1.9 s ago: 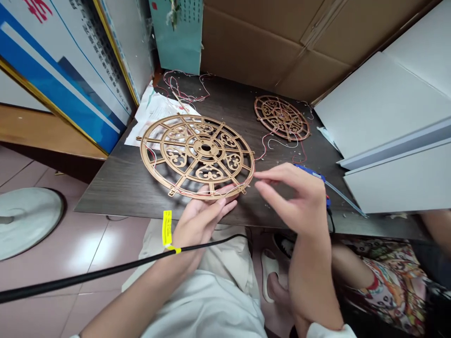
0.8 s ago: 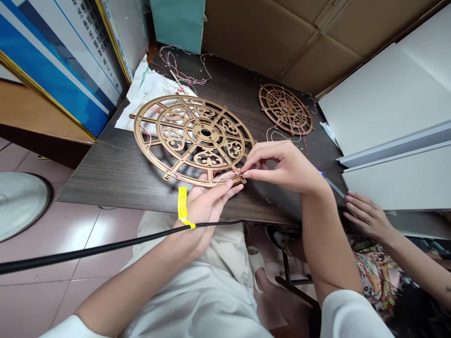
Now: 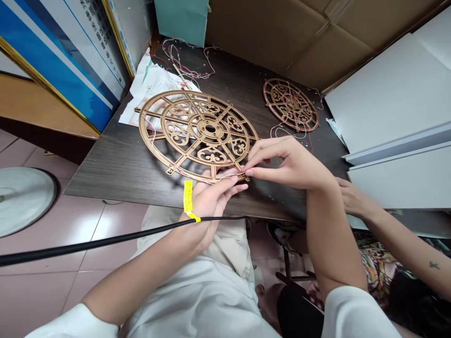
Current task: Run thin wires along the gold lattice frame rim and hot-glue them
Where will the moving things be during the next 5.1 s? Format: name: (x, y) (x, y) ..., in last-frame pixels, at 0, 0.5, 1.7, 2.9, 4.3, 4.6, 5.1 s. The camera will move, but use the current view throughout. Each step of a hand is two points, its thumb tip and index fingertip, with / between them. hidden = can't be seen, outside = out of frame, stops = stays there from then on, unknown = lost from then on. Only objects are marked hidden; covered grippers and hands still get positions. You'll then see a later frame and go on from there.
thin red and white wires: (242, 173) (259, 157) (263, 161) (249, 164) (261, 167) (262, 167) (257, 166)
left hand: (239, 177)/(244, 172) (243, 177)/(243, 166) (252, 165)/(243, 161) (250, 162)/(244, 162) (254, 169)/(237, 164) (252, 170)/(238, 165) (250, 170)/(236, 164)
right hand: (249, 176)/(244, 173) (270, 158)/(265, 156) (272, 169)/(265, 163) (249, 174)/(247, 173) (279, 197)/(273, 192) (285, 191)/(281, 188) (256, 175)/(252, 163)

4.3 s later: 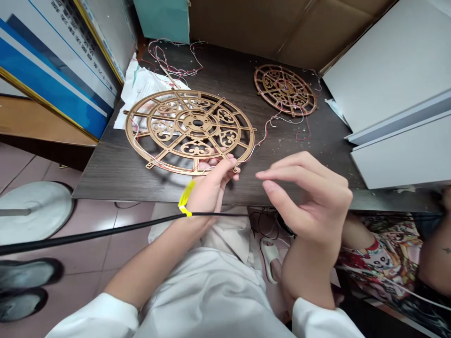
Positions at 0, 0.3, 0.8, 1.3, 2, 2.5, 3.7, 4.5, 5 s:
thin red and white wires: (249, 156) (250, 156) (246, 155) (243, 150) (237, 154) (239, 152) (256, 144) (253, 146) (253, 146)
right hand: (266, 183)/(258, 178) (279, 178)/(274, 175) (248, 164)/(243, 153) (250, 149)/(244, 148) (245, 157)/(235, 149) (245, 156)/(238, 147) (266, 143)/(270, 165) (248, 156)/(251, 169) (247, 156)/(250, 170)

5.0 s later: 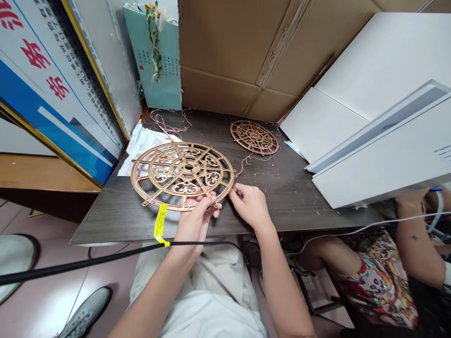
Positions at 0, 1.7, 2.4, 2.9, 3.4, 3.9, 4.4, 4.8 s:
large gold lattice frame: (186, 170) (191, 165) (190, 168) (190, 166) (190, 166) (191, 164) (197, 164) (197, 164)
thin red and white wires: (231, 184) (232, 172) (231, 173) (230, 170) (230, 170) (227, 175) (237, 176) (239, 175)
left hand: (221, 194)/(211, 193) (221, 187)/(220, 195) (219, 193)/(218, 198) (218, 190)/(217, 196) (216, 190)/(217, 196) (219, 188)/(217, 189) (222, 188)/(215, 189) (221, 187)/(213, 187)
right hand: (231, 190)/(235, 202) (253, 196)/(270, 209) (254, 202)/(269, 214) (254, 202)/(269, 215) (254, 202)/(269, 215) (253, 200)/(271, 214) (252, 196)/(266, 212) (252, 196)/(264, 211)

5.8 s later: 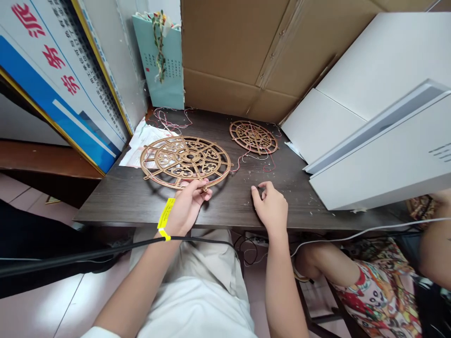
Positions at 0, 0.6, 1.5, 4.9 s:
right hand: (254, 188)/(259, 189) (252, 186)/(253, 184) (253, 173)/(250, 173) (307, 206)/(318, 204)

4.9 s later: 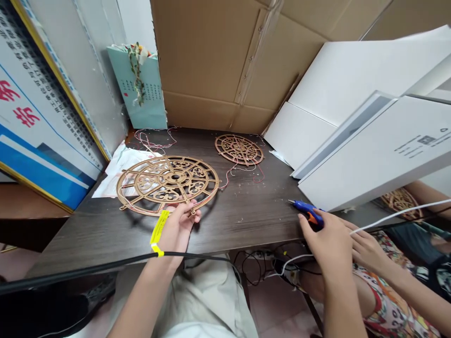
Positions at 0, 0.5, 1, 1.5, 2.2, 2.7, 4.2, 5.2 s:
blue hot glue gun: (309, 211) (303, 210) (251, 201) (237, 202) (235, 201) (235, 199) (236, 199) (244, 198)
left hand: (198, 203)/(189, 202) (197, 203)/(193, 203) (197, 203)/(196, 198) stops
right hand: (301, 214)/(311, 210) (295, 215)/(310, 221) (246, 210)/(258, 206) (235, 210)/(244, 206) (234, 210)/(243, 205) (237, 208)/(244, 201) (240, 205)/(247, 197) (245, 205)/(255, 199)

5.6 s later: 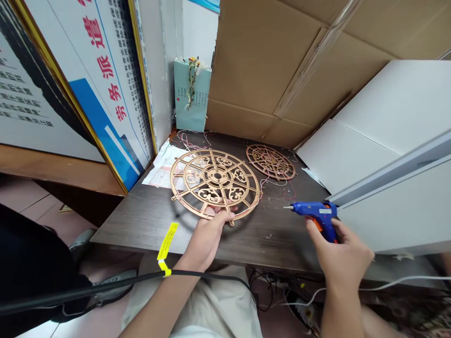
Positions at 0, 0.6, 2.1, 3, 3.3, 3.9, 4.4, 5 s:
blue hot glue gun: (317, 213) (309, 217) (279, 221) (277, 214) (280, 216) (289, 218) (306, 213) (297, 214)
left hand: (236, 212)/(231, 202) (239, 214)/(235, 206) (237, 213)/(235, 200) (238, 214)/(238, 208) (238, 213)/(237, 205) (237, 211)/(234, 198) (236, 209)/(233, 199) (238, 213)/(232, 190)
right hand: (307, 219)/(321, 221) (300, 225)/(316, 223) (278, 223)/(293, 226) (282, 221)/(291, 217) (282, 222)/(293, 220) (286, 224)/(301, 224) (298, 217)/(312, 218) (286, 220)/(287, 214)

